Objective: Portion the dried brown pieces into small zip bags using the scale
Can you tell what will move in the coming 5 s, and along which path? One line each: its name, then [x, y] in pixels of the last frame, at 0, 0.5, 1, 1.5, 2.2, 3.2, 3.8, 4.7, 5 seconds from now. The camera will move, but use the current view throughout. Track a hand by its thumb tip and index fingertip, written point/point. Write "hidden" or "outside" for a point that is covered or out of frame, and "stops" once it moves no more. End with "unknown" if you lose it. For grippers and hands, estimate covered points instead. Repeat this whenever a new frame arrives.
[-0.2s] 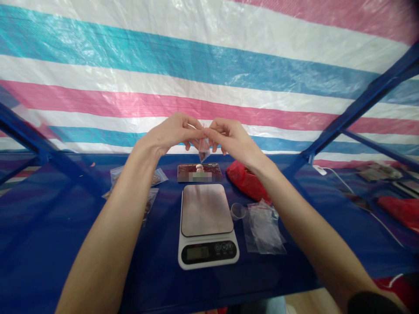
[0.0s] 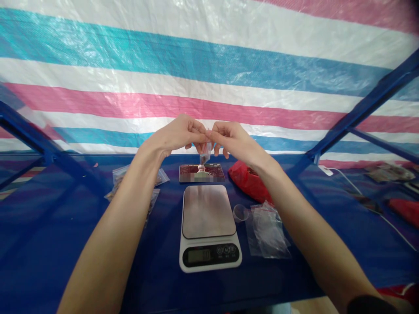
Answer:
small clear zip bag: [206, 149] [209, 154] [211, 152] [212, 153] [211, 156] [205, 148] [220, 138] [266, 163] [270, 161]
left hand: [212, 142]/[207, 147] [214, 147]/[211, 152] [219, 147]/[213, 155] [217, 148]/[213, 154] [209, 149]/[205, 156] [199, 141]/[193, 149] [210, 112]/[190, 136] unknown
right hand: [201, 132]/[212, 145] [203, 135]/[206, 152] [211, 144]/[214, 150] [214, 146]/[214, 149] [215, 148]/[222, 154] [207, 138]/[213, 138] [218, 132]/[220, 139] [260, 144]/[266, 153] [264, 139]/[275, 148]

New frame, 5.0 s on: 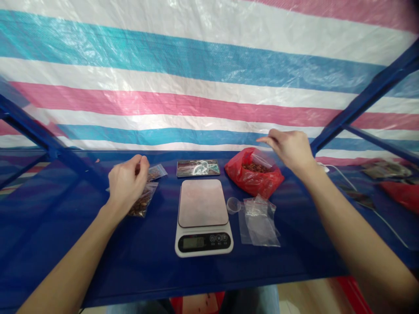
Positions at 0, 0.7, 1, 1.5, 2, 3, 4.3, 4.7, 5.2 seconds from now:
small clear zip bag: [263, 157] [257, 222] [263, 224] stops
small clear zip bag: [143, 201] [143, 201] [143, 201] [135, 194] [124, 175] [198, 135] [206, 142] stops
left hand: [145, 159]/[146, 169] [145, 166]/[145, 170] [155, 208]/[152, 184] [138, 203]/[149, 181] [119, 170]/[126, 150] [201, 123]/[199, 109] [210, 144]/[209, 147] [216, 146]/[211, 151] [211, 143]/[207, 152]
right hand: [258, 135]/[268, 144] [256, 247]/[244, 222] [265, 223]/[250, 210] [263, 153]/[250, 156] [252, 163]/[242, 165] [210, 137]/[217, 141] [201, 137]/[207, 143] [199, 141]/[208, 145] [203, 141]/[209, 146]

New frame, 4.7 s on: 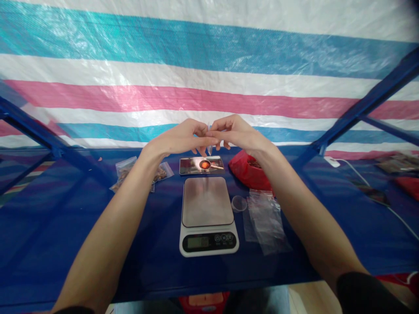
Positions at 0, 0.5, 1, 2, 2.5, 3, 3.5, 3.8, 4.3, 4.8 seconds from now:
small clear zip bag: [209, 141] [210, 140] [208, 140] [207, 128] [235, 111] [254, 110] [280, 144] [271, 155] [266, 157] [271, 157]
left hand: [220, 143]/[215, 147] [215, 140]/[210, 149] [208, 141]/[203, 149] [201, 124]/[199, 133] [190, 107]/[181, 131] [168, 160]/[165, 175] [173, 164]/[171, 176] [169, 162]/[167, 176] [164, 161]/[162, 176] [163, 161]/[161, 177]
right hand: [201, 138]/[211, 142] [206, 137]/[213, 142] [206, 139]/[211, 144] [209, 117]/[204, 130] [229, 117]/[235, 117] [246, 114]/[253, 112] [291, 126]/[292, 143] [267, 139]/[272, 150] [259, 139]/[266, 148] [263, 151]/[270, 155]

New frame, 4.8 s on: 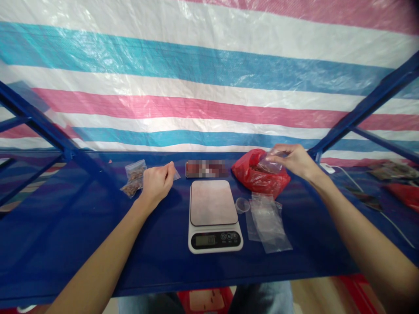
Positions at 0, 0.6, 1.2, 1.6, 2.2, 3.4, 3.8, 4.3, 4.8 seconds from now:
small clear zip bag: [271, 162] [272, 161] [270, 155] [269, 174] [266, 214] [269, 219] stops
left hand: [172, 165]/[169, 179] [174, 166]/[171, 181] [173, 166]/[170, 181] [174, 165]/[172, 177] [176, 167]/[178, 169] [179, 171]/[175, 157] [180, 172]/[172, 158] stops
right hand: [264, 157]/[270, 160] [269, 151]/[269, 155] [278, 149]/[274, 152] unknown

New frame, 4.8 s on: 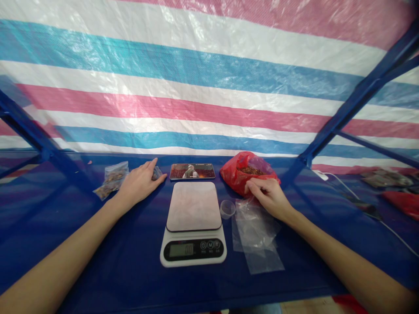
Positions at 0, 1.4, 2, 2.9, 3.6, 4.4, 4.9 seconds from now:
small clear zip bag: [156, 174] hidden hidden hidden hidden [198, 140] [199, 137]
left hand: [164, 174]/[157, 159] [160, 172]/[156, 172] [157, 176]/[161, 171] [156, 175]/[165, 170] unknown
right hand: [247, 182]/[250, 197] [248, 178]/[250, 192] [250, 175]/[251, 189] [254, 171]/[254, 186] [235, 158]/[236, 174] [191, 136]/[198, 140] [194, 130]/[203, 137]

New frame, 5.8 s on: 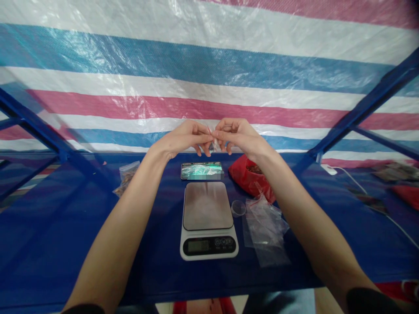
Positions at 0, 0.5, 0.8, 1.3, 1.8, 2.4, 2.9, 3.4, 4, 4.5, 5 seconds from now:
small clear zip bag: [213, 140] [207, 149] [207, 146] [206, 150] [207, 152] [208, 148] [204, 147] [207, 139] [275, 144] [267, 159] [269, 161]
left hand: [219, 141]/[215, 146] [217, 145]/[214, 151] [214, 145]/[210, 151] [206, 148]/[205, 153] [206, 150]/[201, 153] [202, 147]/[198, 151] [204, 141]/[200, 148] [199, 130]/[192, 137] [188, 135]/[175, 150] [163, 167]/[154, 178] [159, 170]/[152, 178]
right hand: [208, 134]/[216, 137] [204, 135]/[210, 145] [206, 143]/[209, 144] [208, 149]/[209, 152] [203, 149]/[211, 154] [209, 147]/[214, 138] [204, 143]/[211, 145] [208, 133]/[201, 143] [276, 121]/[273, 140] [262, 141]/[262, 147] [267, 153]/[276, 158]

